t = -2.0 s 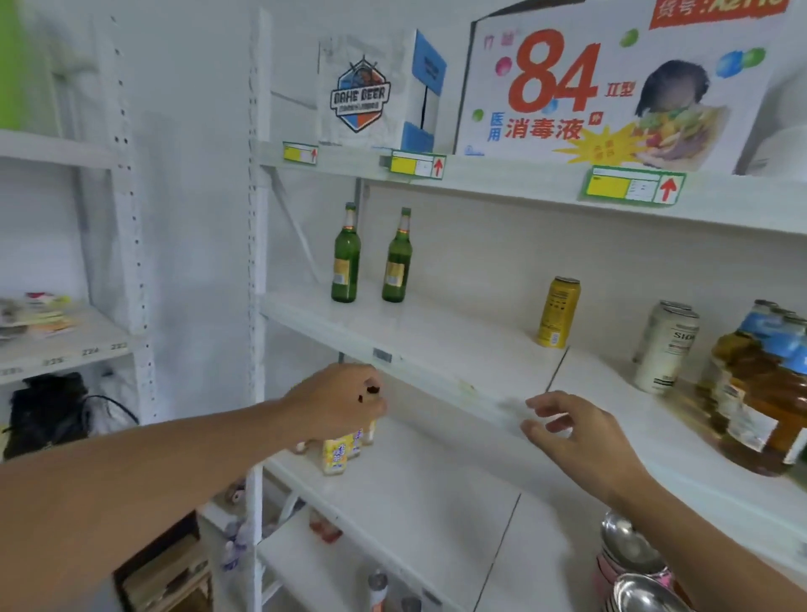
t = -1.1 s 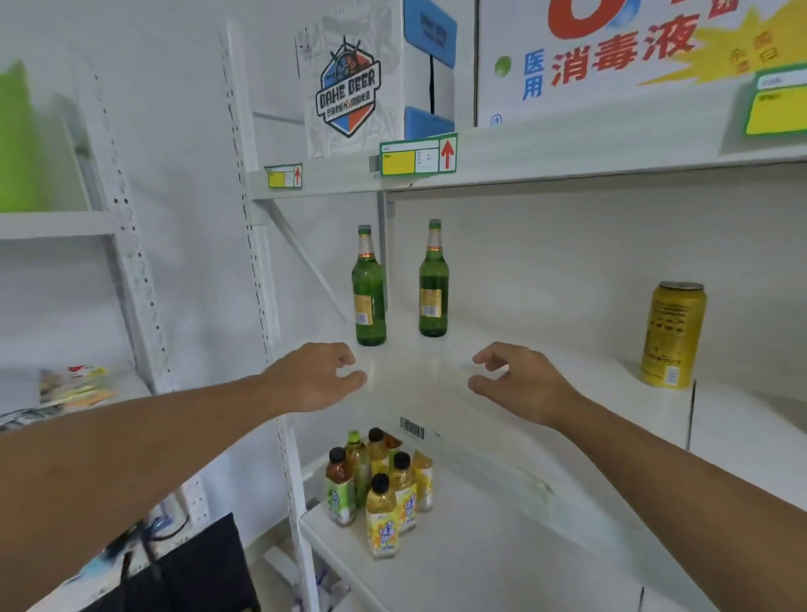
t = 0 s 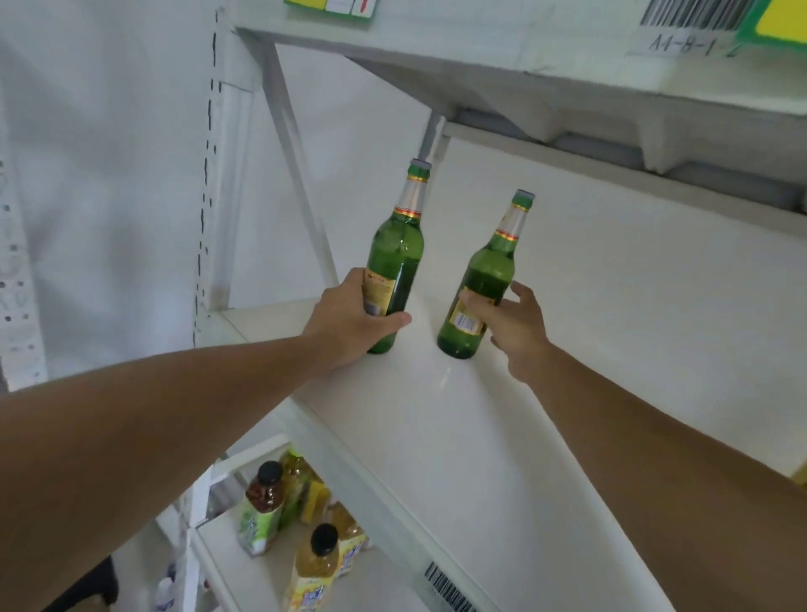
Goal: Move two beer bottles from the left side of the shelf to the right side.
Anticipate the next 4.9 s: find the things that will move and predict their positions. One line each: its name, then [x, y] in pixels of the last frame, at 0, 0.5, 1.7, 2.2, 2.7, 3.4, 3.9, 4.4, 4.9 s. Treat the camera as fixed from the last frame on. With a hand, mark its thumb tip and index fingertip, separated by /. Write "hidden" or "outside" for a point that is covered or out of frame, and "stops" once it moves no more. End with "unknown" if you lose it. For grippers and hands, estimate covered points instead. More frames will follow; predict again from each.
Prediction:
green glass beer bottle: [393, 262] [394, 264] outside hidden hidden hidden hidden hidden hidden
green glass beer bottle: [484, 280] [510, 306] hidden hidden hidden hidden hidden hidden hidden
left hand: [410, 316]/[380, 285] [412, 318]/[381, 287] outside unknown
right hand: [461, 295]/[503, 288] [480, 322]/[500, 315] unknown

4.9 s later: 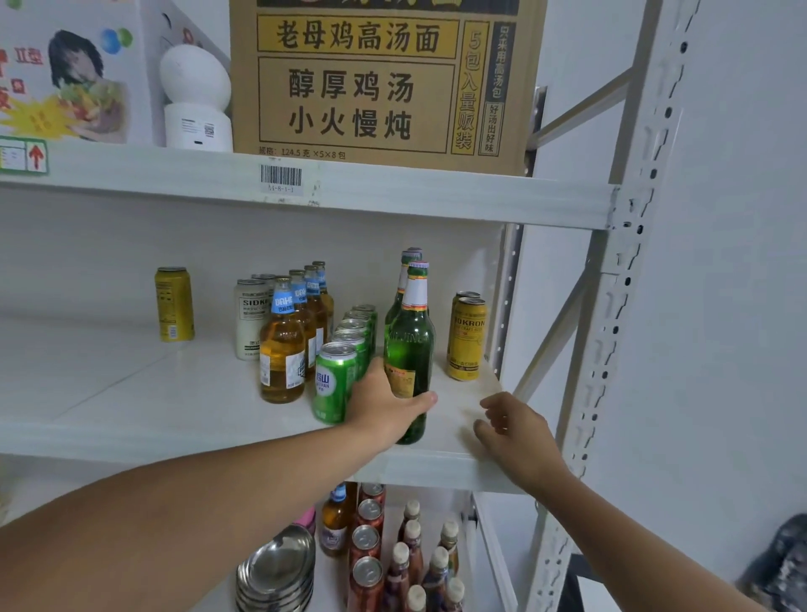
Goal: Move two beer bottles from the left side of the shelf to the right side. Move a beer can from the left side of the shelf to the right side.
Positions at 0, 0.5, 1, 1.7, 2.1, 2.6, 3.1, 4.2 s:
tall yellow beer can: [174, 304] [174, 304] [174, 304] [174, 304] [174, 304] [174, 304] [174, 304] [150, 313]
left hand: [435, 396]/[404, 371] [428, 390]/[388, 370] [420, 432]/[392, 395] [157, 441]/[158, 426] outside outside outside outside/[9, 342]
right hand: [480, 422]/[483, 405] [454, 435]/[471, 423] [456, 436]/[475, 420] [319, 459]/[326, 431] [77, 459]/[107, 426] [11, 408]/[48, 383] [125, 332]/[148, 326] [125, 316]/[155, 306]

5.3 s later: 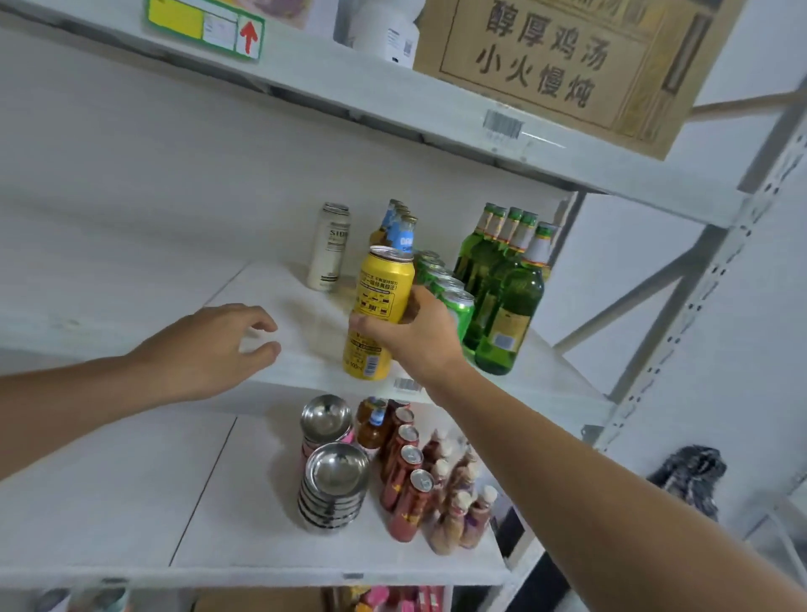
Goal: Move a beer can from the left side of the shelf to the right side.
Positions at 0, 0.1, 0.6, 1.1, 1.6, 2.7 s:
tall yellow beer can: [378, 313] [423, 322] [577, 339] [556, 321] [544, 313] [535, 305]
left hand: [279, 343]/[278, 330] [312, 348]/[308, 336] [344, 343]/[328, 339] [382, 349]/[374, 350] [482, 352]/[478, 352] [474, 355]/[466, 357]
right hand: [354, 321]/[382, 297] [400, 329]/[427, 306] [567, 341]/[582, 324] [545, 321]/[560, 310] [535, 314]/[547, 307] [527, 308]/[537, 302]

